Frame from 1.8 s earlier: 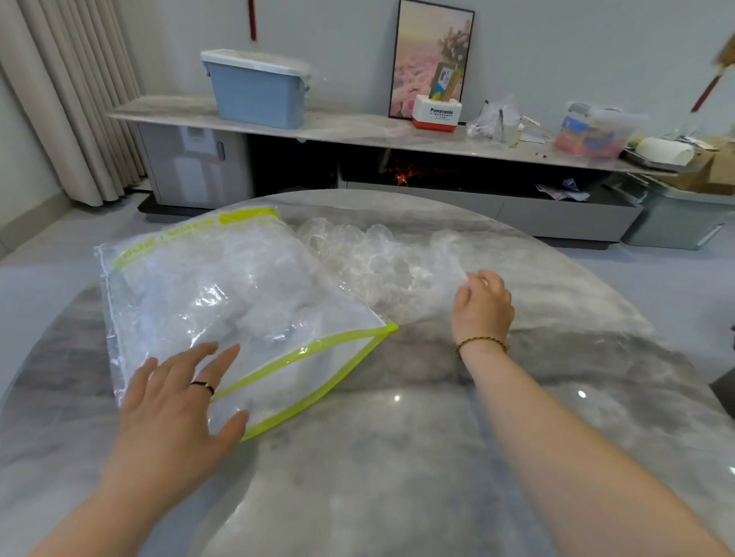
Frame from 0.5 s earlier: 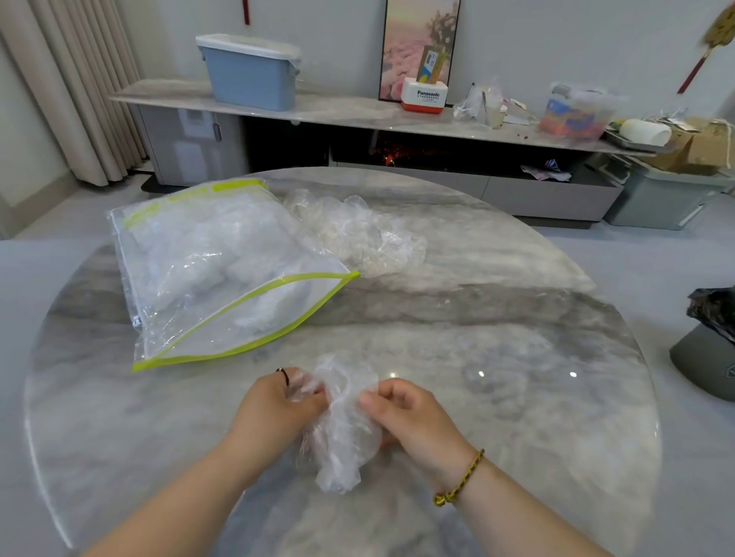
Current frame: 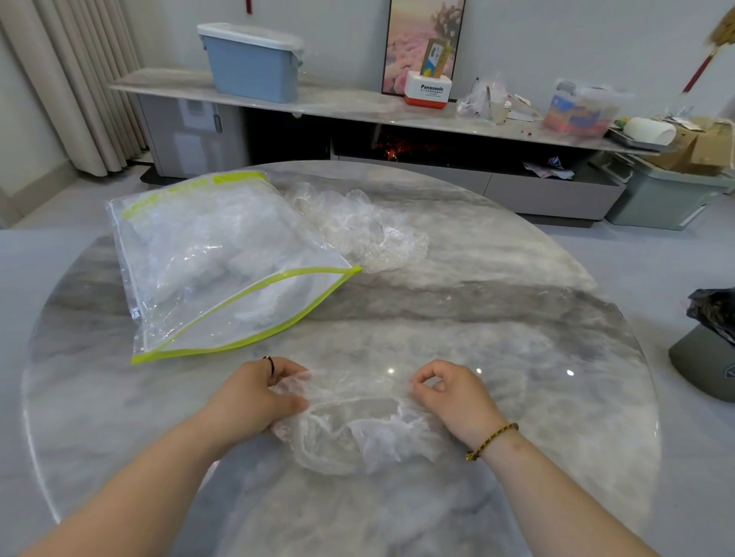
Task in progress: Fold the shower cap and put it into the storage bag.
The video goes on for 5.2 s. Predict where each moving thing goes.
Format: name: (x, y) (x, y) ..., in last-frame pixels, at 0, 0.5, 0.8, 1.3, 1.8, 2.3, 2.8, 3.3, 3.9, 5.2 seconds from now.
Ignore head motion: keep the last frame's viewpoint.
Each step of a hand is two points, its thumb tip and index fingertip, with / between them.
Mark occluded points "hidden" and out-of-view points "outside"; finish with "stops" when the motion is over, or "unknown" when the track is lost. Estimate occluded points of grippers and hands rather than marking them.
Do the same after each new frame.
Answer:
clear plastic shower cap: (358, 423) (357, 413) (353, 406) (354, 382) (363, 378) (333, 394) (346, 401) (352, 390) (351, 389) (337, 416)
left hand: (319, 400)/(316, 377) (363, 481)/(354, 457) (345, 462)/(327, 409) (320, 422)/(324, 429) (306, 366)/(307, 391) (294, 375)/(283, 342) (304, 390)/(293, 402) (319, 378)/(325, 381) (324, 377)/(325, 374) (336, 373)/(311, 387)
right hand: (407, 381)/(411, 388) (421, 382)/(397, 387) (393, 394)/(377, 376) (395, 438)/(367, 370) (425, 366)/(410, 379) (379, 389)/(367, 365) (425, 386)/(405, 349) (366, 427)/(359, 425) (379, 385)/(396, 390) (350, 407)/(349, 387)

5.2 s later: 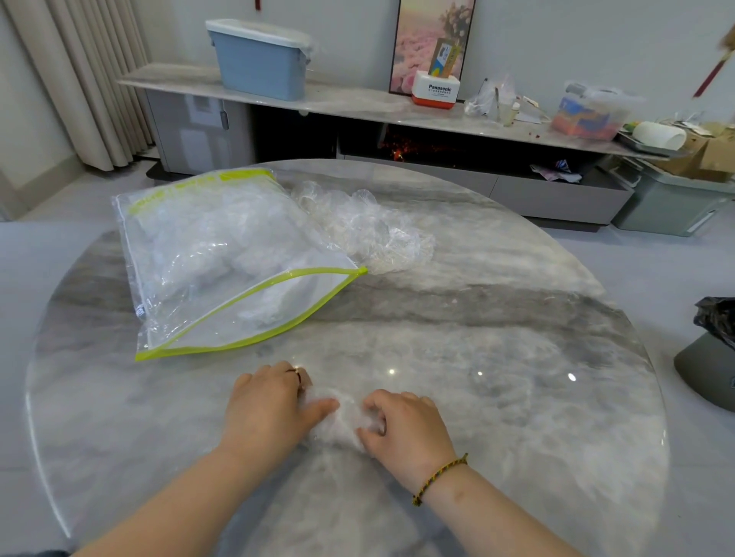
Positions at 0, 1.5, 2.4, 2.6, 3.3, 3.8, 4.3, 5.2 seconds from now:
clear zip storage bag with yellow-green trim: (224, 262) (218, 252) (212, 251) (206, 250) stops
clear plastic shower cap: (341, 419) (308, 249) hidden hidden hidden hidden hidden hidden
clear plastic shower cap: hidden hidden hidden hidden (450, 347) (396, 431) (371, 449) (387, 444)
bunch of clear plastic shower caps: (366, 229) (366, 229) (362, 231) (382, 268) (386, 290) stops
left hand: (341, 376)/(315, 389) (197, 311)/(211, 304) (197, 312)/(203, 307) (186, 331)/(206, 314) (298, 371)/(309, 337) (403, 476)/(364, 391) (308, 457)/(327, 462) (371, 435)/(357, 442)
right hand: (354, 410)/(353, 390) (290, 254)/(298, 250) (327, 253)/(334, 239) (364, 302)/(369, 275) (497, 345)/(482, 339) (406, 445)/(401, 466) (405, 485)/(395, 480) (407, 416)/(398, 407)

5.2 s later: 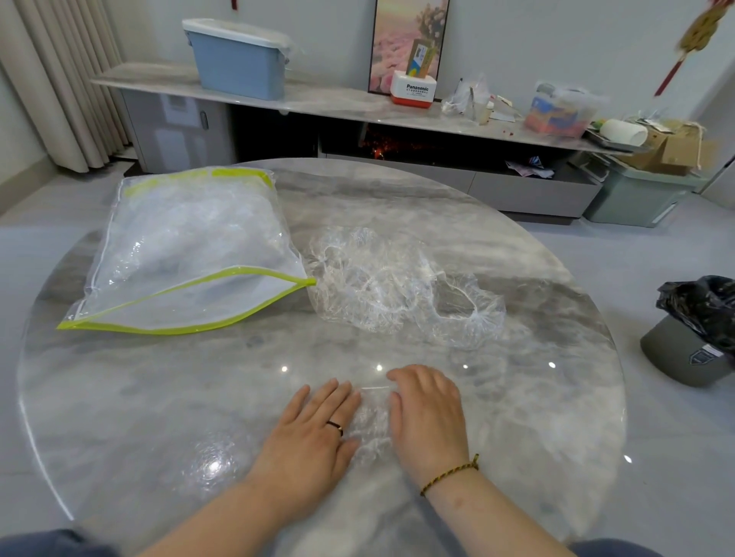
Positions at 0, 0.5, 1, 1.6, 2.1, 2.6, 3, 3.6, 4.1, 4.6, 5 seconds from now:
clear zip storage bag with yellow-green trim: (191, 249) (191, 249) (191, 249) (191, 249) (191, 249) (191, 249) (191, 249) (191, 249) (191, 249) (205, 264) (201, 261)
clear plastic shower cap: (372, 420) (380, 420) (342, 422) (372, 398) (370, 394) (373, 382) (350, 399) (341, 386) (342, 378) (317, 353) (280, 260)
left hand: (357, 412)/(345, 422) (354, 438)/(344, 434) (319, 392)/(293, 409) (347, 427)/(343, 415) (344, 389)/(340, 360) (353, 436)/(366, 375) (336, 377)/(329, 351) (335, 372)/(313, 389) (218, 346)/(215, 324) (217, 317)/(224, 299) (226, 313)/(236, 304)
right hand: (390, 394)/(382, 386) (395, 377)/(404, 344) (338, 498)/(318, 452) (366, 419)/(387, 463) (394, 389)/(404, 372) (377, 416)/(359, 402) (365, 393)/(374, 384) (347, 369)/(365, 344) (350, 376)/(351, 374) (321, 354)/(319, 344) (261, 263)/(270, 270)

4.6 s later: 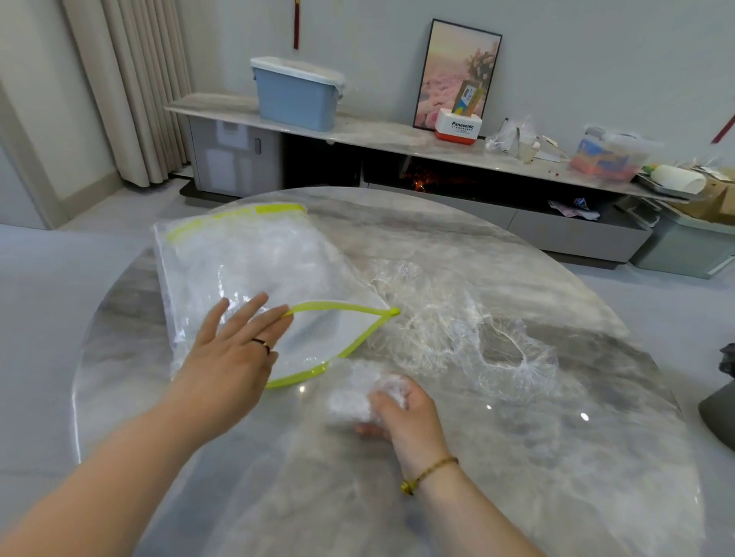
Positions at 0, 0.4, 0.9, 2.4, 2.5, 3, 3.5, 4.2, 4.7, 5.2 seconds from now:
clear zip storage bag with yellow-green trim: (262, 293) (260, 290) (270, 294) (295, 311) stops
clear plastic shower cap: (362, 394) (328, 291) hidden hidden hidden hidden hidden hidden hidden hidden
clear plastic shower cap: (509, 357) (509, 357) (509, 357) (441, 481) (430, 477) (414, 479) (392, 450) (367, 457) (363, 491) (380, 470)
left hand: (267, 347)/(273, 327) (277, 344)/(284, 333) (281, 374)/(285, 359) (366, 503)/(386, 474) (359, 478)/(359, 487) (356, 508)/(372, 506) (335, 411)/(332, 426) (349, 445)/(346, 443) (347, 451)/(350, 464) (333, 457)/(348, 465)
right hand: (365, 394)/(366, 385) (309, 292)/(317, 300) (355, 295)/(359, 284) outside/(408, 549) outside/(419, 531) (483, 453)/(490, 482) (448, 440)/(451, 417) (377, 488)/(373, 447) (426, 450)/(410, 411) outside/(359, 518)

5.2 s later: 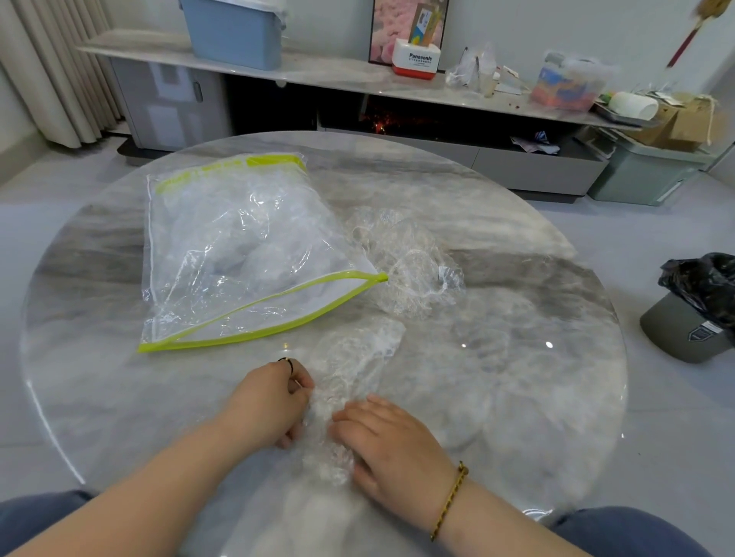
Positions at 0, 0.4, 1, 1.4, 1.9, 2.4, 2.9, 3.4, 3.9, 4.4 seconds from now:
clear plastic shower cap: (345, 390) (353, 371) (350, 357) (348, 361) (329, 368) (285, 337) (261, 231) hidden hidden hidden
clear plastic shower cap: hidden hidden hidden hidden hidden hidden hidden hidden (435, 278) (382, 374)
left hand: (299, 385)/(313, 388) (326, 426)/(328, 392) (344, 370)/(325, 361) (342, 366)/(317, 378) (301, 321)/(297, 336) (202, 292)/(211, 295) (209, 291)/(217, 278) (200, 284)/(207, 281) (220, 331)/(235, 319) (354, 427)/(365, 359)
right hand: (352, 458)/(326, 431) (363, 376)/(376, 402) (345, 411)/(350, 368) (366, 361)/(357, 375) (356, 327)/(365, 313) (313, 311)/(312, 320) (248, 244)/(246, 234) (292, 309)/(278, 296) (440, 288)/(436, 294) (376, 393)/(379, 413)

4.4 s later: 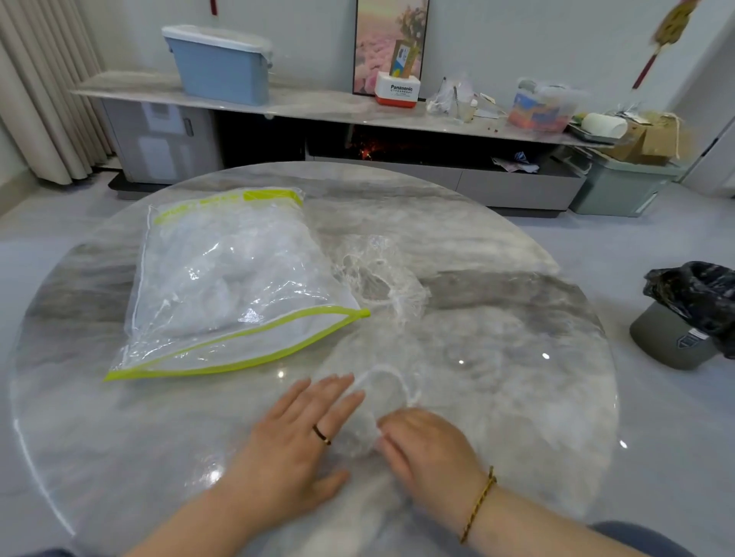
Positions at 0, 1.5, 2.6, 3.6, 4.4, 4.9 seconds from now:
clear plastic shower cap: (377, 402) (328, 430) (340, 394) (345, 405) (333, 395) (276, 367)
left hand: (351, 459)/(358, 388) (305, 404)/(311, 387) (343, 449)/(342, 392) (337, 428)/(337, 417) (254, 351)/(250, 355) (185, 332)/(193, 326)
right hand: (371, 423)/(376, 442) (352, 437)/(331, 413) (346, 429)/(347, 433) (367, 394)/(354, 400) (347, 384)/(350, 388) (292, 364)/(298, 369)

